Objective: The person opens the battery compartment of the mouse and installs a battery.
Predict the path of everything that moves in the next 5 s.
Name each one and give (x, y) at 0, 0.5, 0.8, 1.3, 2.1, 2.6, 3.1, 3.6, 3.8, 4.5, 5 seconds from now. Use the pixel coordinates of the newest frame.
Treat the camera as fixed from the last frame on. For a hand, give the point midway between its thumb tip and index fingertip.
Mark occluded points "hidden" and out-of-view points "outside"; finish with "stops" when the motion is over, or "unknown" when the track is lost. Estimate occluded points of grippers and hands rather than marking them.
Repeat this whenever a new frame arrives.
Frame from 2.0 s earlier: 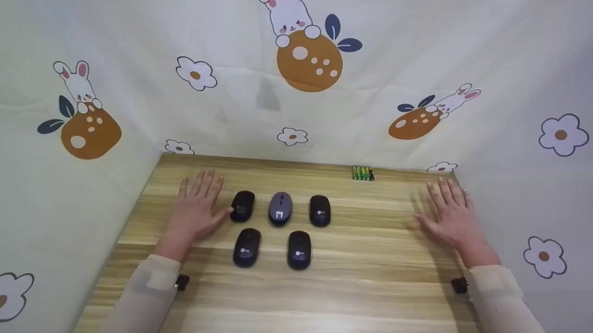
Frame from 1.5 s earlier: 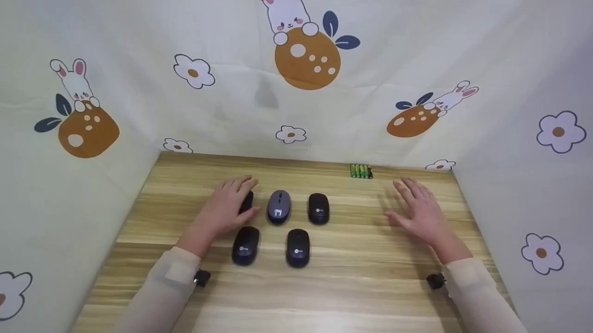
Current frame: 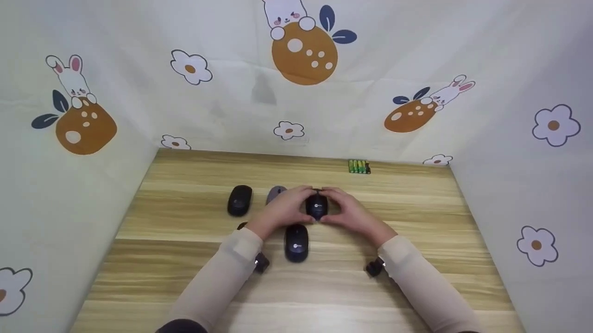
black wireless mouse: (317, 204) (317, 205) (319, 204) (323, 205) (325, 207) (326, 206) (325, 206) (325, 211) (325, 213) (326, 218) (326, 219)

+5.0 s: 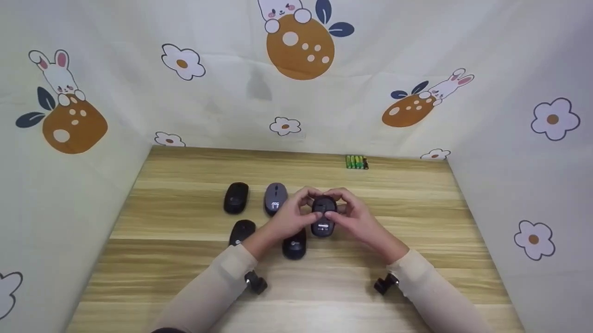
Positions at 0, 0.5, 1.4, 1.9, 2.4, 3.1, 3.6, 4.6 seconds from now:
black battery cover: (325, 203) (329, 196) (343, 189) (362, 178) (369, 176) (366, 177) stops
right hand: (321, 207) (325, 200) (339, 191) (358, 182) (365, 179) (362, 179) (361, 182) (366, 168)

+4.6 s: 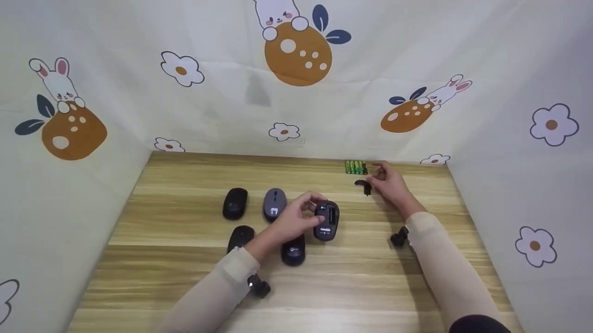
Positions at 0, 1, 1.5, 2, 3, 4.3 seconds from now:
black AA battery: (365, 168) (364, 167) (366, 167) (371, 169) (372, 167) (343, 189)
right hand: (365, 173) (361, 170) (361, 172) (366, 172) (367, 169) (342, 187)

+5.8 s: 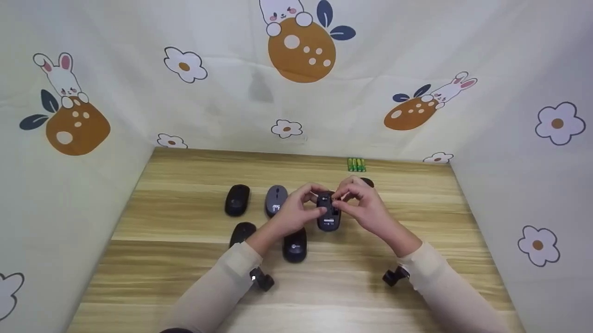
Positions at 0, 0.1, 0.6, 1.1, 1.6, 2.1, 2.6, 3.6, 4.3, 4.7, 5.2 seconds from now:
black wireless mouse: (329, 211) (329, 211) (330, 210) (331, 210) (331, 209) (333, 209) (333, 206) (343, 198) (349, 187) stops
black AA battery: (335, 206) (336, 206) (336, 204) (336, 203) (337, 201) (339, 201) (339, 198) (347, 190) (354, 180) stops
left hand: (323, 203) (324, 203) (324, 202) (325, 202) (325, 201) (327, 201) (327, 198) (335, 200) (344, 190) stops
right hand: (329, 203) (329, 204) (330, 204) (333, 205) (330, 197) (333, 197) (333, 197) (340, 202) (346, 191) stops

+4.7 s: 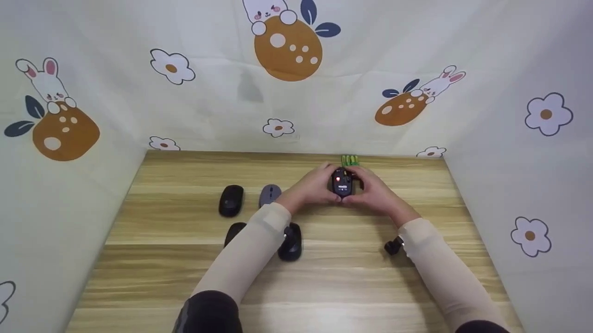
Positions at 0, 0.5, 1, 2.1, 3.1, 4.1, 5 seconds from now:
left hand: (338, 186) (339, 186) (339, 186) (333, 182) (299, 215) (283, 242) (288, 244)
right hand: (339, 186) (339, 186) (340, 187) (345, 186) (320, 220) (293, 242) (291, 245)

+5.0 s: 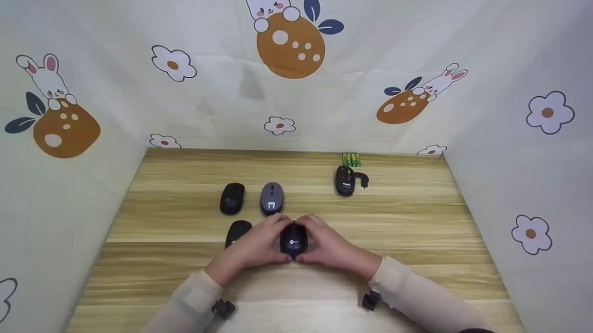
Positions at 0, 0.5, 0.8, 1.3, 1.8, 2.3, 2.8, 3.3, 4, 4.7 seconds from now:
black wireless mouse: (294, 240) (301, 232) (307, 227) (316, 217) (319, 212) stops
left hand: (289, 242) (296, 234) (302, 229) (311, 220) (313, 214) (318, 212) (319, 215) (320, 216) (318, 213) (318, 208)
right hand: (292, 243) (300, 235) (306, 230) (315, 220) (319, 217) (322, 215) (323, 215) (324, 215) (326, 213) (325, 209)

